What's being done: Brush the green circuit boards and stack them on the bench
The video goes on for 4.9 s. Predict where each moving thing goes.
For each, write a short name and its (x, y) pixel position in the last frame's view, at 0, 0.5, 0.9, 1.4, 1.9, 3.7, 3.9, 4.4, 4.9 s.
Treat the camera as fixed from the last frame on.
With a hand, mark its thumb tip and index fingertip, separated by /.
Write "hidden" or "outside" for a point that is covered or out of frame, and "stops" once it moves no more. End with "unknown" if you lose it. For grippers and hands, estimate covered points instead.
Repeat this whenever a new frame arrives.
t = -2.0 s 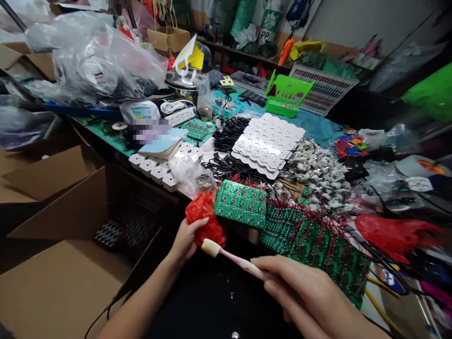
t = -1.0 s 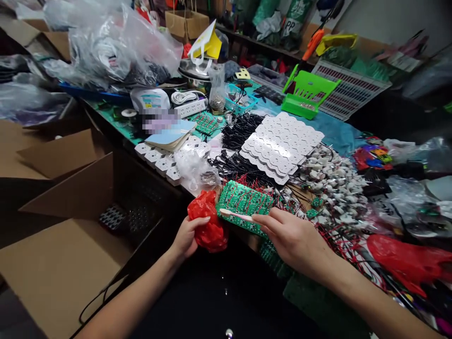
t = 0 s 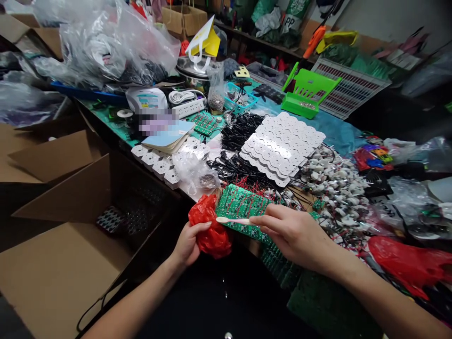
pink and white toothbrush: (240, 221) (251, 193) (254, 202) (263, 228) (271, 191) (290, 199) (293, 198) (296, 193) (328, 176)
small red plastic bag: (210, 227) (209, 227) (210, 226) (210, 226) (210, 223) (209, 154) (228, 150) stops
green circuit board with red wires: (244, 210) (244, 210) (244, 210) (244, 210) (244, 210) (244, 210) (244, 210) (247, 211) (267, 182)
left hand: (211, 223)/(212, 214) (212, 223)/(212, 212) (212, 222)/(211, 207) (213, 221)/(213, 210) (214, 219)/(212, 209) (186, 146)/(172, 136) (202, 182)/(198, 177) (229, 214)/(225, 203) (248, 178)/(246, 168)
right hand: (266, 223)/(249, 222) (271, 199)/(261, 198) (276, 204)/(266, 205) (286, 223)/(276, 227) (291, 194)/(283, 196) (308, 201)/(302, 201) (312, 203)/(303, 204) (313, 195)/(304, 197) (345, 189)/(337, 180)

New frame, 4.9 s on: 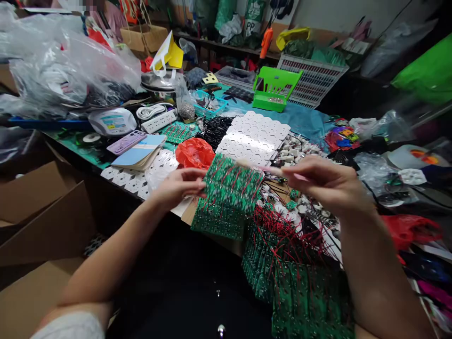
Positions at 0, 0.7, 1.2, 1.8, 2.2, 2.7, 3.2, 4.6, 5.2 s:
pink and white toothbrush: (273, 170) (211, 221) (223, 195) (233, 193) (234, 211) (240, 223) (250, 199) (262, 155) (255, 158)
small red plastic bag: (194, 154) (194, 154) (194, 154) (194, 154) (194, 154) (194, 154) (194, 154) (194, 154) (174, 123)
green circuit board with red wires: (232, 184) (238, 162) stops
green circuit board with red wires: (218, 219) (218, 219) (219, 216) (221, 216) (221, 214) (220, 213) (220, 214) (233, 162) (226, 168)
left hand: (208, 184)/(208, 174) (186, 186)/(190, 181) (199, 233)/(195, 210) (200, 227)/(197, 216) (200, 227)/(196, 218) (200, 226)/(196, 217) (200, 226)/(196, 216) (216, 166)/(214, 158) (168, 125)/(165, 128)
right hand: (286, 180)/(280, 173) (231, 219)/(218, 223) (239, 200)/(230, 200) (247, 194)/(242, 196) (250, 207)/(246, 212) (261, 214)/(256, 221) (266, 199)/(264, 204) (275, 163)/(273, 159) (268, 168)/(264, 165)

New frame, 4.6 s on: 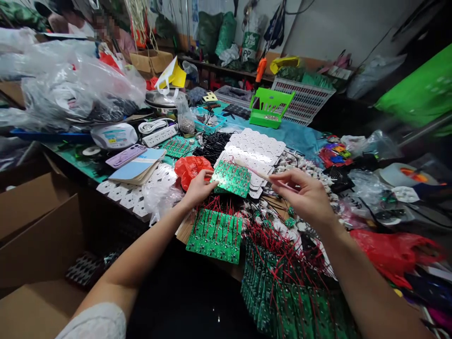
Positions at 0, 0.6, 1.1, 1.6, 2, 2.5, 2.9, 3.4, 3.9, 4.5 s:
pink and white toothbrush: (260, 174) (253, 177) (237, 192) (233, 195) (241, 187) (251, 179) (270, 162) (348, 230) outside (346, 301)
small red plastic bag: (191, 170) (175, 141) (195, 193) (195, 193) (185, 176) (180, 180) (178, 185) stops
green circuit board with red wires: (311, 313) (311, 313) (311, 313) (311, 313) (311, 313) (311, 313) (319, 328) (329, 329) (323, 329) (320, 330)
stack of green circuit boards: (261, 287) (261, 287) (261, 287) (261, 287) (261, 287) (261, 287) (286, 311) (296, 302) (296, 303) (296, 298)
left hand: (215, 182)/(213, 174) (169, 142)/(166, 145) (180, 186)/(189, 178) (182, 186)/(190, 177) (170, 170)/(175, 166) (171, 198)/(152, 178) outside outside outside outside
right hand: (272, 183)/(270, 178) (266, 187)/(262, 184) (253, 199)/(246, 196) (251, 202)/(242, 201) (255, 193)/(248, 194) (266, 186)/(258, 186) (284, 169)/(276, 166) (389, 266)/(362, 242) outside outside/(366, 320)

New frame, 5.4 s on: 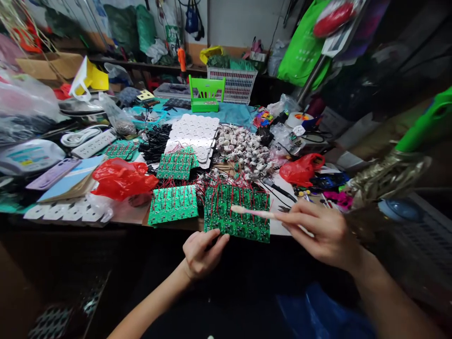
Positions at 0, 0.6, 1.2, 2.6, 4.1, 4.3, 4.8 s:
pink and white toothbrush: (263, 214) (275, 216) (286, 207) (233, 232) (226, 229) (249, 189) (265, 192)
right hand: (286, 221)/(271, 215) (298, 223)/(285, 218) (307, 219)/(297, 215) (258, 239)/(243, 232) (251, 236)/(236, 232) (260, 210)/(254, 204) (265, 210)/(274, 219)

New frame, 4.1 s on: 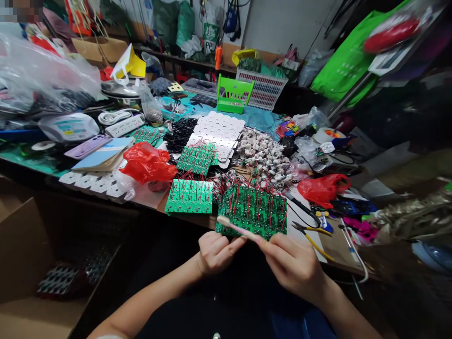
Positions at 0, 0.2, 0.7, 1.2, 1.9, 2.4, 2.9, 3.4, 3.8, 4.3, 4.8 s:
pink and white toothbrush: (246, 233) (275, 197) (291, 204) (231, 145) (244, 231) (258, 188) (261, 216) (272, 242) (277, 194) (286, 218) (299, 255)
green circuit board with red wires: (254, 213) (254, 216) (258, 213) (204, 147) (193, 158) stops
left hand: (235, 243)/(245, 238) (235, 242)/(245, 237) (233, 241)/(245, 236) (236, 241)/(239, 240) (235, 240)/(237, 242) (236, 238)/(239, 237) (237, 237)/(233, 247) (236, 236)/(231, 247) (237, 235)/(235, 233) (236, 233)/(238, 229) (235, 233)/(238, 230)
right hand: (270, 245)/(256, 237) (284, 221)/(278, 213) (289, 222)/(295, 234) (216, 141)/(225, 148) (268, 238)/(257, 231) (264, 196)/(257, 190) (279, 222)/(269, 214) (298, 248)/(284, 238) (293, 206)/(286, 200) (303, 228)/(293, 219) (324, 262)/(312, 252)

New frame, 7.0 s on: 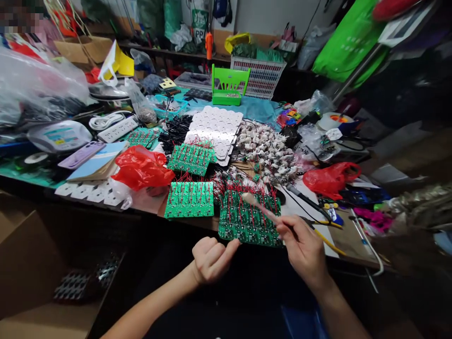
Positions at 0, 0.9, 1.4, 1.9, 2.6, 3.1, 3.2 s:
pink and white toothbrush: (268, 214) (252, 234) (260, 237) (279, 214) (291, 242) (292, 201) (301, 224)
right hand: (278, 226)/(274, 224) (270, 234)/(262, 225) (282, 235)/(271, 227) (295, 222)/(286, 213) (312, 245)/(301, 233) (311, 213)/(304, 205) (320, 233)/(312, 224)

